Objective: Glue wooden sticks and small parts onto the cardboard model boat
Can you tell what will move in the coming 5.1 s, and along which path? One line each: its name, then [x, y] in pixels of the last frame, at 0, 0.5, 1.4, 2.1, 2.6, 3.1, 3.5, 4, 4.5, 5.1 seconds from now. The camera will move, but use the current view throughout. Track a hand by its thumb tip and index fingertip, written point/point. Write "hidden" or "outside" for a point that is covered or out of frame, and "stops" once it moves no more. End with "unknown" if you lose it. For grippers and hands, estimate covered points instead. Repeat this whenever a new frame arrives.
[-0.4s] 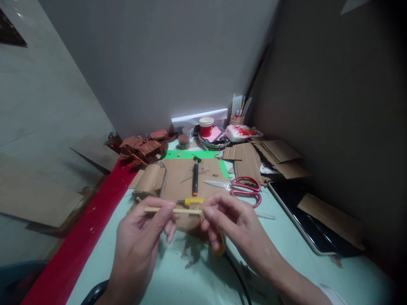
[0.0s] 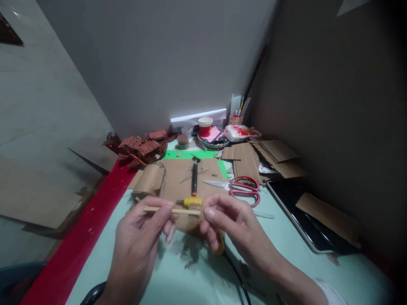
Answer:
thin wooden stick: [172, 210] [171, 212] [173, 212] [180, 206] [181, 202] [187, 201] [206, 204] [212, 205] stops
small notched cardboard paddle blade: [198, 211] [195, 211] [197, 212] [197, 216] [193, 221] [189, 218] [192, 217] [191, 221] [188, 223] [202, 234]
left hand: [173, 204]/[172, 207] [171, 204]/[170, 199] [172, 205]/[174, 198] [186, 214]/[180, 191] [195, 214]/[197, 209] [190, 214]/[189, 209] [192, 218]/[195, 209] [192, 223]/[197, 211] [193, 222]/[196, 212] [172, 209]/[178, 206]
right hand: [202, 206]/[202, 216] [201, 207]/[202, 215] [195, 213]/[200, 213] [201, 208]/[202, 210] [197, 212]/[192, 222] [213, 196]/[214, 201] [207, 215]/[207, 197] [210, 203]/[211, 218] [209, 200]/[210, 211] [210, 198]/[211, 211]

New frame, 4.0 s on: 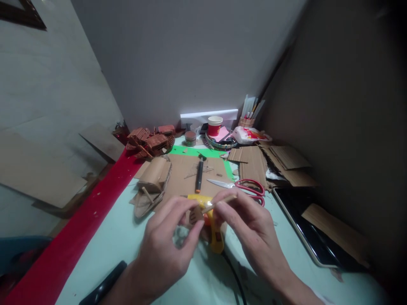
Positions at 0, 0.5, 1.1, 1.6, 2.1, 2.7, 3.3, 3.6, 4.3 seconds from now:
thin wooden stick: [218, 203] [218, 201] [217, 203] [214, 235] [204, 247] [115, 209] [167, 242] [183, 240] [181, 240]
small notched cardboard paddle blade: [195, 216] [192, 218] [206, 231] [224, 273] [219, 270] [142, 212] [184, 247] [200, 246] [199, 247]
left hand: [196, 219]/[202, 207] [197, 218]/[201, 208] [179, 202]/[184, 199] [205, 220]/[205, 208] [189, 220]/[186, 223] [83, 197]/[82, 198] [145, 228]/[144, 234] [161, 223]/[162, 232] [155, 221]/[156, 224]
right hand: [218, 201]/[217, 215] [217, 198]/[216, 209] [218, 195]/[217, 209] [206, 227]/[208, 238] [200, 220]/[205, 227] [228, 184]/[230, 198] [205, 228]/[204, 228] [218, 205]/[216, 209] [210, 213]/[214, 222]

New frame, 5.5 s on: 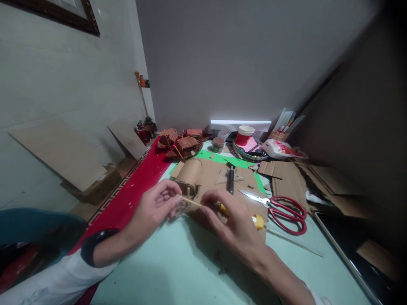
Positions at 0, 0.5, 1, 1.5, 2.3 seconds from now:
thin wooden stick: [193, 202] [191, 200] [191, 199] [193, 201] [191, 220]
left hand: [183, 195]/[180, 196] [181, 195]/[182, 194] [182, 195]/[184, 189] [182, 195]/[184, 196] [172, 209]/[181, 211]
right hand: [204, 208]/[204, 210] [204, 205]/[204, 206] [205, 204]/[205, 205] [207, 205]/[205, 199] [245, 238]/[259, 249]

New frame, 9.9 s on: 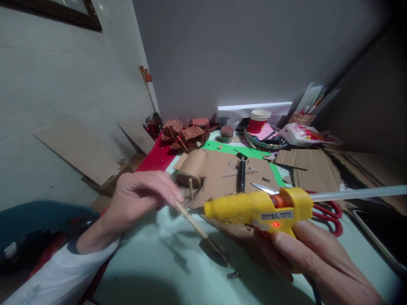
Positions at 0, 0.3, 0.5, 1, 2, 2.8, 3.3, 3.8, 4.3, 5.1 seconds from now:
thin wooden stick: [192, 222] [191, 218] [194, 213] [196, 216] [196, 207] [204, 176] [206, 179] [199, 186] [194, 197] [194, 198]
small notched cardboard paddle blade: [214, 252] [214, 251] [216, 239] [214, 242] [217, 226] hidden hidden hidden [214, 208] [211, 207]
yellow hot glue gun: hidden [268, 209] [284, 195] [274, 183] [255, 193] stops
left hand: [174, 196]/[177, 205] [173, 190]/[176, 200] [175, 190]/[180, 198] [182, 197]/[184, 201] [180, 195]/[183, 199] [179, 176]/[180, 168] [176, 172]/[179, 178] [173, 176]/[176, 193] [184, 186]/[183, 192] [185, 188]/[180, 198]

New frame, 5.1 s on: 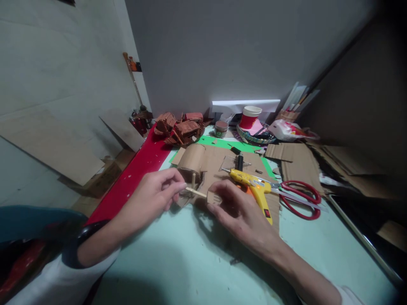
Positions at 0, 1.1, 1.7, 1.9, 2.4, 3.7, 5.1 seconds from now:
left hand: [187, 183]/[182, 193] [187, 182]/[185, 192] [184, 180]/[184, 192] [184, 180]/[184, 191] [185, 178]/[183, 191] [195, 202]/[189, 184] [188, 181]/[189, 193]
right hand: [212, 205]/[210, 198] [212, 199]/[206, 195] [210, 201]/[207, 198] [209, 203]/[207, 194] [210, 201]/[205, 193] [218, 192]/[207, 190] [220, 191]/[210, 191]

